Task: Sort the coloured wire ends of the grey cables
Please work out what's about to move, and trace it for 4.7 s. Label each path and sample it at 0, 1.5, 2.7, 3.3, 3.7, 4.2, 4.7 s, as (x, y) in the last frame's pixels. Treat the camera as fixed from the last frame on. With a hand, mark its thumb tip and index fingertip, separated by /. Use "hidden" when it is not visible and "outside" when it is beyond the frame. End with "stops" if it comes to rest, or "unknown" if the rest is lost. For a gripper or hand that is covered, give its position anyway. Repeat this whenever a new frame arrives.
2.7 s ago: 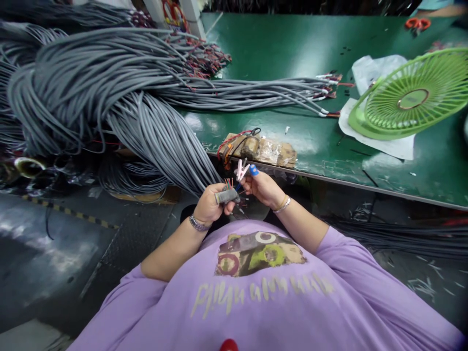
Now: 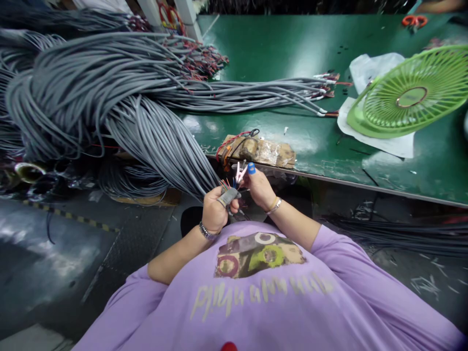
left hand: (236, 189)/(234, 197) (233, 192)/(231, 195) (233, 196)/(232, 203) (236, 199)/(235, 207) (233, 197)/(233, 205) (236, 190)/(236, 196) (237, 192)/(237, 198)
right hand: (248, 162)/(239, 175) (248, 155)/(234, 170) (239, 196)/(239, 194) (237, 194)/(238, 195) (236, 192)/(241, 194) (247, 166)/(243, 179) (246, 156)/(237, 168)

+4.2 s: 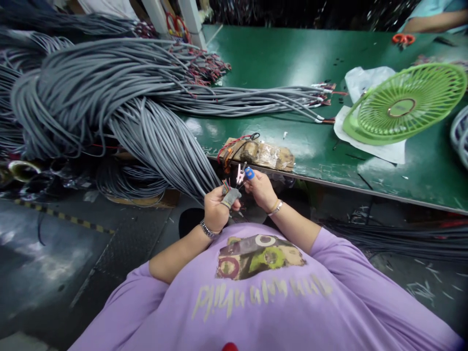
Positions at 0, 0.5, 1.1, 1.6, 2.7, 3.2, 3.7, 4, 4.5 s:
bunch of grey cables with coloured wire ends: (221, 188) (221, 191) (220, 190) (216, 190) (209, 192) (219, 199) (223, 205) (212, 193) (217, 202)
left hand: (236, 191)/(236, 197) (237, 193)/(237, 199) (235, 193)/(235, 199) (229, 195)/(227, 199) (220, 193)/(222, 199) (244, 207)/(244, 202) (259, 217)/(255, 224) (227, 198)/(233, 191) (230, 130)/(230, 122)
right hand: (248, 167)/(244, 180) (247, 159)/(238, 170) (251, 159)/(237, 173) (246, 165)/(239, 176) (262, 169)/(244, 178) (288, 176)/(258, 179) (267, 201)/(231, 196) (277, 176)/(264, 173) (301, 132)/(296, 131)

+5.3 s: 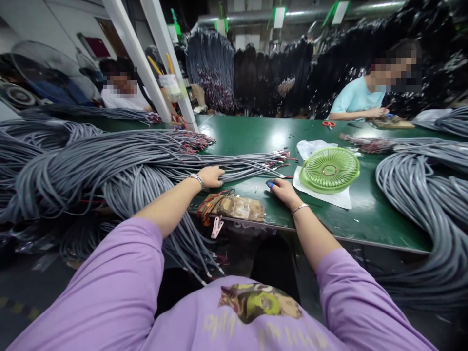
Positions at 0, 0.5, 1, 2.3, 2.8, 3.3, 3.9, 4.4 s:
bunch of grey cables with coloured wire ends: (233, 175) (234, 180) (231, 182) hidden (163, 241) (201, 265) (187, 260) (191, 261)
left hand: (222, 183)/(221, 179) (219, 187)/(218, 182) (216, 191)/(219, 181) unknown

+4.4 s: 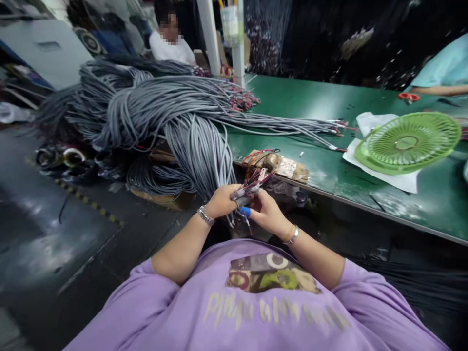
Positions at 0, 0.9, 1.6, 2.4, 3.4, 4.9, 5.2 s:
bunch of grey cables with coloured wire ends: (240, 195) (240, 236) (237, 197) (219, 205) (177, 214) (166, 227) (166, 208)
right hand: (242, 210)/(245, 194) (225, 238)/(213, 226) (245, 207)/(238, 200) (253, 211)/(247, 208) (231, 212)/(227, 206) (222, 185)/(221, 187) (218, 196)/(216, 192)

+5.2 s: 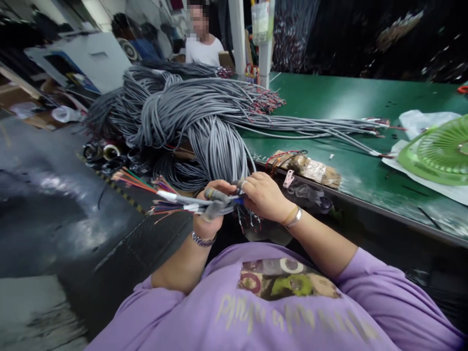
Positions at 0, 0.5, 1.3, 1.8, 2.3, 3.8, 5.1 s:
bunch of grey cables with coloured wire ends: (196, 205) (190, 205) (257, 195) (259, 202) (265, 202) stops
left hand: (222, 203)/(227, 197) (209, 191)/(214, 186) (277, 200)/(277, 194) (272, 208)/(267, 213) (279, 213)/(269, 218) (275, 203)/(267, 211) (279, 212)/(269, 216)
right hand: (243, 196)/(241, 192) (263, 179)/(256, 170) (268, 211)/(265, 222) (279, 206)/(274, 207) (279, 205)/(281, 204) (280, 199)/(278, 201) (278, 202)/(278, 204)

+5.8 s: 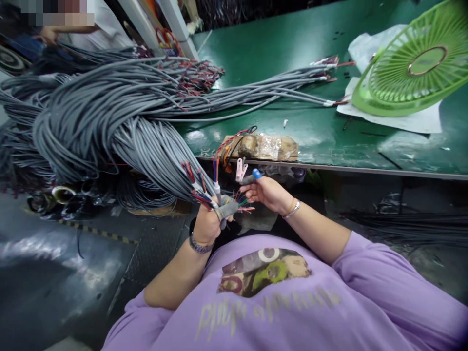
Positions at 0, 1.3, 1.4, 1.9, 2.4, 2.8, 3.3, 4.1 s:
bunch of grey cables with coloured wire ends: (216, 202) (221, 200) (221, 200) (223, 195) (224, 195) (220, 201) stops
left hand: (239, 203)/(231, 213) (243, 197)/(237, 208) (242, 198)/(236, 209) (241, 190)/(239, 200) (241, 191)/(238, 202) (237, 196)/(236, 208) (239, 192)/(236, 205) (238, 193)/(235, 204)
right hand: (249, 168)/(244, 183) (252, 155)/(237, 171) (248, 157)/(237, 172) (246, 154)/(237, 172) (246, 155)/(237, 169) (248, 156)/(237, 169) (247, 157)/(236, 173) (251, 153)/(236, 169)

